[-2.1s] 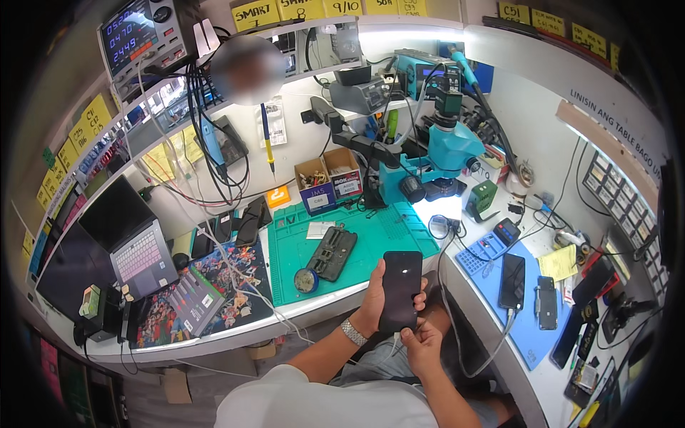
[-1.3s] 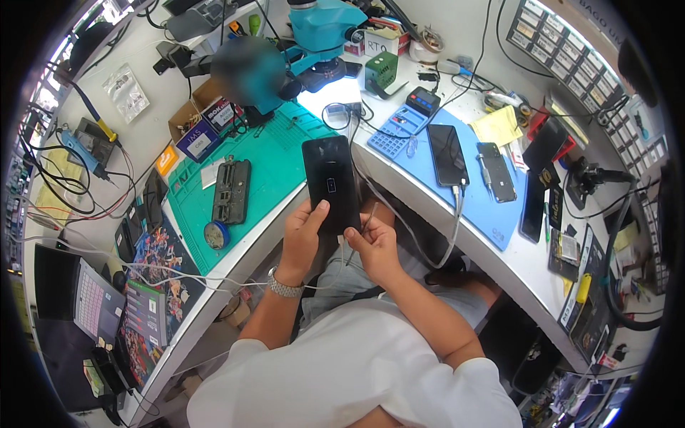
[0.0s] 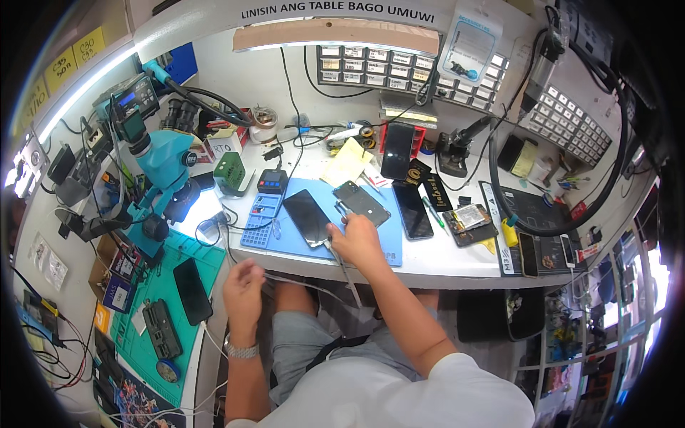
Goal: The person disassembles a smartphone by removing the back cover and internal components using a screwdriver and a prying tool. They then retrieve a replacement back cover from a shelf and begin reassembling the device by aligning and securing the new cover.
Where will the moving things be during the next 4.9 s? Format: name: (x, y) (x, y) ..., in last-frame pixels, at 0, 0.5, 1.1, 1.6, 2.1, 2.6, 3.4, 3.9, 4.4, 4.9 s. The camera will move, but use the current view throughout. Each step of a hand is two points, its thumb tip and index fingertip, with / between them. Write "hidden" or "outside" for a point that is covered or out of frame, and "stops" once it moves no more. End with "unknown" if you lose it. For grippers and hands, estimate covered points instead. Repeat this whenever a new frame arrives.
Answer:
smartphone with exposed back: (309, 217) (307, 218) (293, 254) (285, 278) (288, 280) (280, 282) (294, 297) stops
thin metal prying tool: (342, 213) (325, 219) (335, 256) (329, 289) (333, 292) (328, 291) (318, 290) stops
left hand: (259, 270)/(255, 262) (300, 240)/(301, 235) (257, 250)/(300, 234) (252, 265)/(294, 255) (252, 268)/(296, 260) (257, 275)/(289, 261) (275, 278)/(304, 282) (276, 279)/(304, 282) (281, 280)/(307, 282) (272, 280)/(299, 282)
right hand: (331, 229)/(346, 225) (320, 228)/(330, 234) (320, 266)/(317, 266) (313, 295)/(312, 293) (317, 298)/(316, 295) (307, 318)/(304, 292) (327, 295)/(320, 289) (325, 296)/(319, 289) (327, 299)/(323, 292) (321, 298)/(316, 290)

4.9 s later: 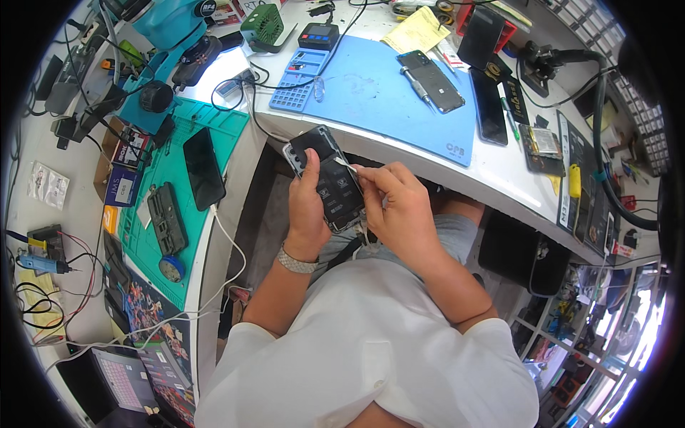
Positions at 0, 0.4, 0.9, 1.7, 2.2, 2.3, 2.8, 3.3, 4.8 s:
smartphone with exposed back: (325, 178) (325, 178) (305, 165) (301, 157) (301, 86) (320, 71) (358, 66) (373, 67) (384, 75)
thin metal prying tool: (360, 173) (358, 173) (369, 195) (351, 199) (389, 135) (434, 105) (468, 89) (413, 105) (414, 135)
grey charging cable: (363, 236) (363, 236) (361, 179) (365, 172) hidden hidden hidden hidden hidden
left hand: (304, 153)/(339, 159) (305, 152)/(340, 160) (275, 141)/(310, 140) (298, 134)/(304, 124) (276, 71)/(309, 64) (311, 58)/(325, 60) (373, 46)/(369, 51) (381, 52)/(379, 58) (381, 69)/(383, 76)
right hand: (367, 184)/(362, 173) (364, 183)/(360, 171) (354, 204)/(358, 204) (337, 208)/(343, 215) (390, 153)/(387, 157) (430, 113)/(420, 122) (444, 82)/(444, 77) (411, 101)/(413, 85) (400, 94)/(405, 90)

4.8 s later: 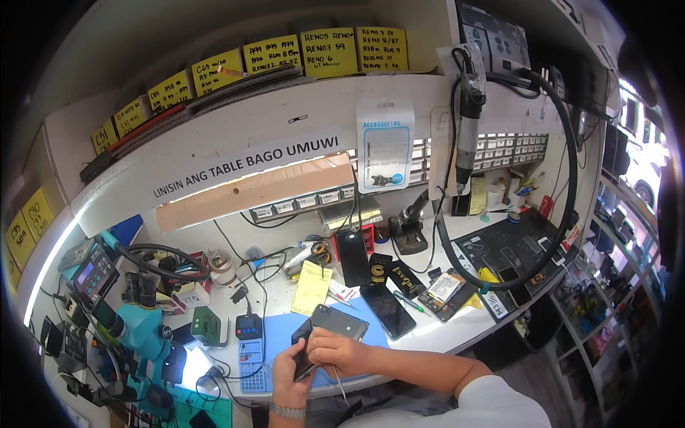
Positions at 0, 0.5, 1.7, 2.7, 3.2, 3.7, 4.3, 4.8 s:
smartphone with exposed back: (303, 349) (296, 346) (297, 342) (288, 341) (284, 345) (279, 348) (284, 347) (287, 349)
thin metal prying tool: (339, 382) (329, 384) (353, 361) (351, 361) (357, 371) (357, 369) (360, 358) (365, 345)
left hand: (300, 339)/(304, 343) (293, 337)/(297, 337) (304, 334)/(265, 335) (297, 340)/(252, 344) (296, 336)/(252, 343) (292, 340)/(242, 350) (307, 337)/(248, 349) (294, 338)/(259, 347)
right hand: (318, 360)/(317, 361) (317, 361)/(310, 357) (326, 337)/(339, 335) (323, 346)/(323, 335) (321, 357)/(328, 350) (322, 360)/(333, 350) (329, 355)/(337, 344) (351, 334)/(343, 338)

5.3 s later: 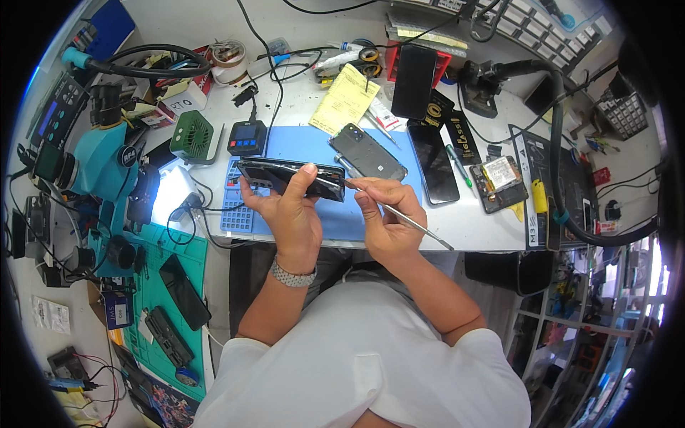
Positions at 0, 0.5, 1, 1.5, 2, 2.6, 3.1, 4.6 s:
smartphone with exposed back: (291, 179) (297, 178) (302, 180) (301, 180) (301, 181) (302, 182) (299, 181) (315, 184)
thin metal prying tool: (404, 216) (398, 187) (376, 238) (407, 223) (405, 217) (404, 202) (409, 197) (352, 224)
left hand: (307, 168)/(253, 166) (310, 169)/(262, 161) (325, 176)/(262, 166) (313, 171)/(271, 164) (312, 170)/(285, 159) (312, 172)/(284, 161) (317, 177)/(259, 166) (333, 187)/(280, 158)
right hand: (360, 197)/(367, 191) (373, 185)/(374, 180) (359, 197)/(358, 186) (380, 203)/(379, 200) (364, 207)/(376, 202) (373, 200)/(383, 192) (390, 192)/(387, 185) (365, 216)/(350, 200)

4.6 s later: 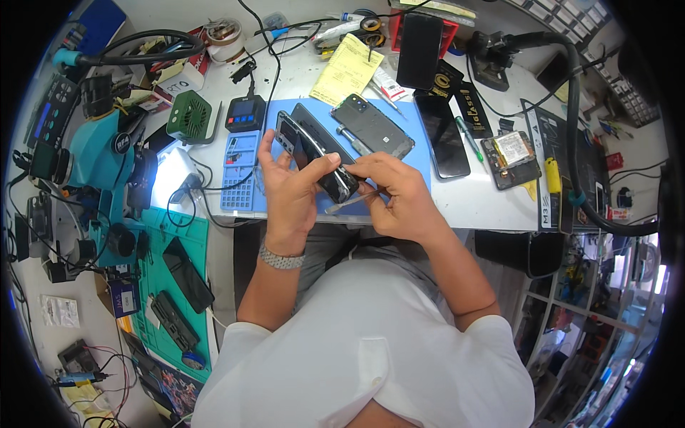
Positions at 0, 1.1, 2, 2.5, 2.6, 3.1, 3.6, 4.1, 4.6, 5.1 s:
smartphone with exposed back: (316, 157) (319, 163) (308, 173) (311, 160) (309, 157) (305, 154) (306, 151) (310, 158) (301, 162) (304, 175)
phone display panel with grey back: (324, 136) (326, 146) hidden hidden hidden (307, 130) (312, 128) (319, 137) (331, 140) (337, 144)
thin metal prying tool: (355, 199) (339, 199) (334, 240) (389, 162) (399, 150) (380, 147) (381, 147) (380, 137) (402, 131) (406, 123)
left hand: (334, 161)/(280, 132) (334, 165)/(321, 133) (322, 203)/(310, 137) (332, 158)/(298, 132) (332, 152)/(294, 129) (339, 149)/(290, 132) (345, 155)/(275, 143) (335, 168)/(285, 130) (321, 181)/(290, 123) (323, 192)/(299, 135)
right hand: (370, 190)/(353, 173) (356, 202)/(345, 183) (358, 225)/(340, 205) (372, 166)/(367, 155) (381, 157)/(375, 152) (360, 168)/(365, 159) (363, 166)/(368, 168) (362, 160)/(366, 152) (377, 155)/(375, 150) (384, 144)/(380, 141)

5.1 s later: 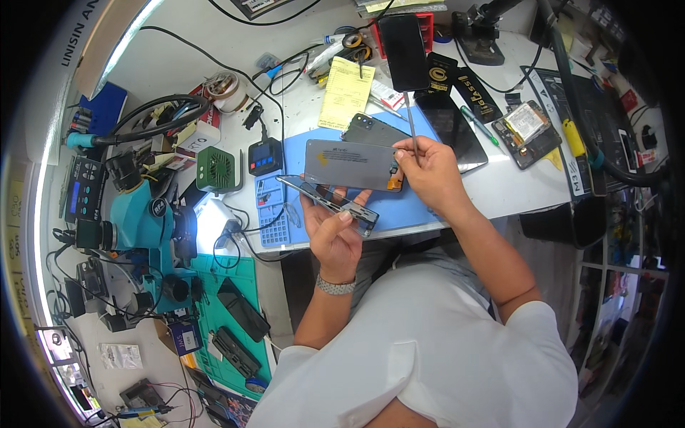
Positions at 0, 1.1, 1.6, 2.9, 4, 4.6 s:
smartphone with exposed back: (327, 203) (331, 206) (331, 206) (332, 206) (324, 175) (347, 155)
phone display panel with grey back: (353, 166) (355, 167) (356, 167) (356, 169) (433, 138) (471, 142)
thin metal prying tool: (412, 128) (412, 129) (413, 129) (415, 131) (495, 145) (522, 155)
left hand: (346, 216)/(315, 167) (347, 215)/(323, 171) (349, 216)/(320, 170) (350, 217)/(320, 172) (343, 184)/(303, 151) (369, 183)/(309, 140)
right hand: (397, 155)/(393, 152) (398, 155)/(393, 152) (399, 155)/(394, 152) (401, 157)/(395, 153) (475, 153)/(470, 148) (502, 163)/(502, 158)

